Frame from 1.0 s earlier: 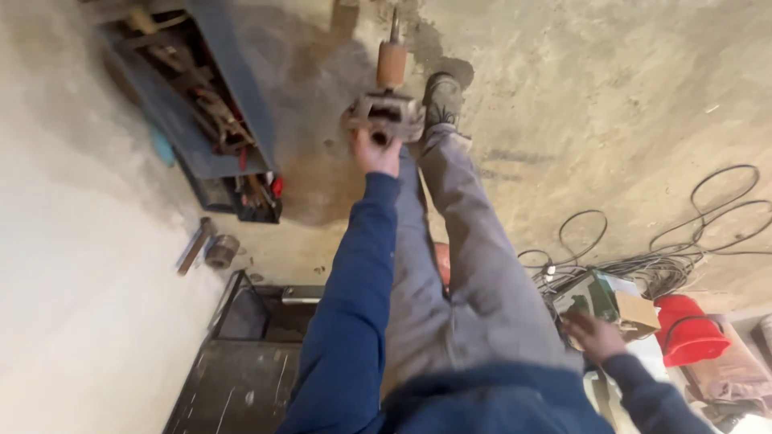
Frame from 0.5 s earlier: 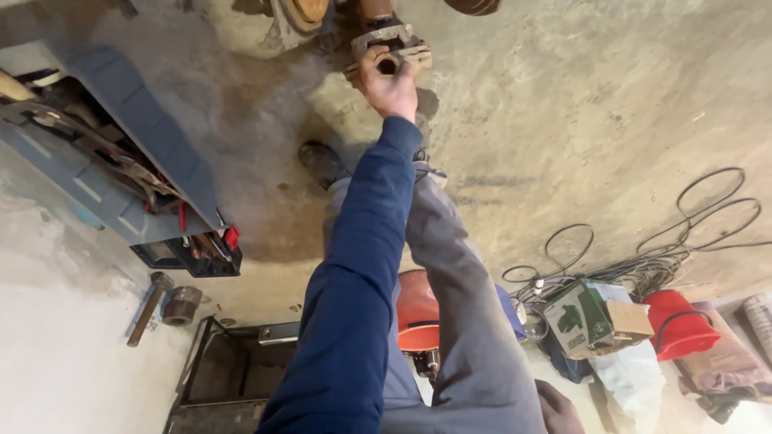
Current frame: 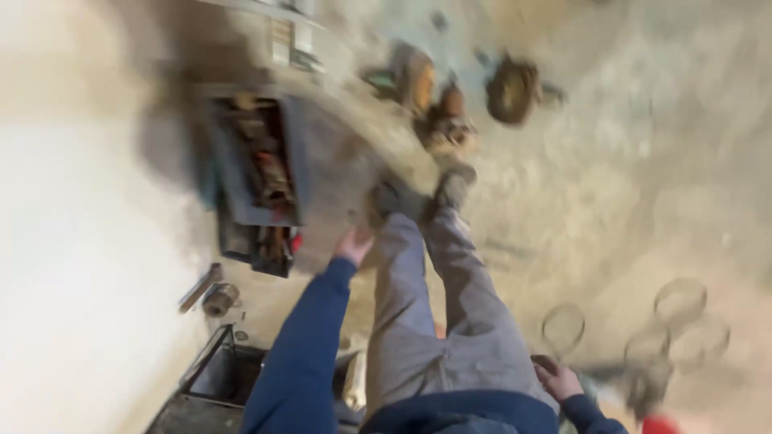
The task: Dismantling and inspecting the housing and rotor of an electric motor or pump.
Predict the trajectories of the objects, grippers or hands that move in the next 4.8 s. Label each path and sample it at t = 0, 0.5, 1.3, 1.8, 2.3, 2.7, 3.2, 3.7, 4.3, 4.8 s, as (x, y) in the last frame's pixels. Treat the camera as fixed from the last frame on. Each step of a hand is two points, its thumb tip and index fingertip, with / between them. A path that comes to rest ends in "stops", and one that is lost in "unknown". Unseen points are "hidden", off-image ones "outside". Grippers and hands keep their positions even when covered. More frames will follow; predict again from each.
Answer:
left hand: (376, 238)/(369, 226) (349, 397)/(347, 391) outside/(346, 428) outside outside outside outside outside outside outside
right hand: (533, 366)/(532, 357) (441, 205)/(442, 194) outside/(246, 421) outside outside outside outside outside outside outside

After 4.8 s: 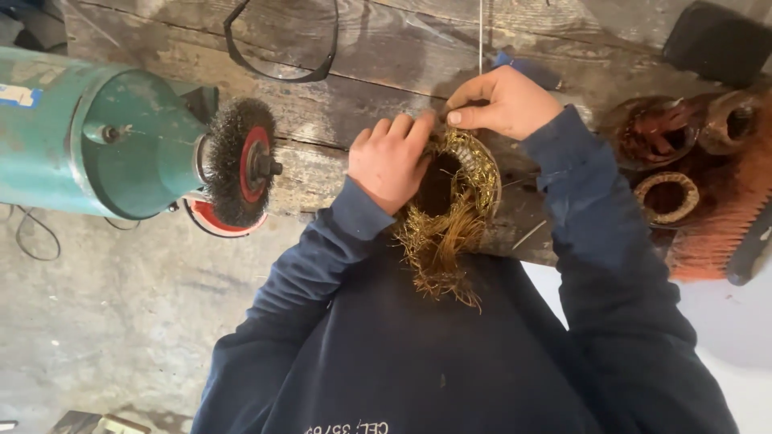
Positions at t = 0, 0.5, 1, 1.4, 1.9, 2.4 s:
left hand: (428, 164)/(432, 112) (412, 160)/(424, 124) (409, 152)/(412, 112) (396, 166)/(403, 109) (400, 163)/(400, 111) (433, 245)/(427, 187)
right hand: (453, 121)/(446, 110) (470, 181)/(490, 123) (479, 194)/(480, 165) (433, 271)/(438, 217) (438, 220)/(449, 222) (517, 178)/(518, 167)

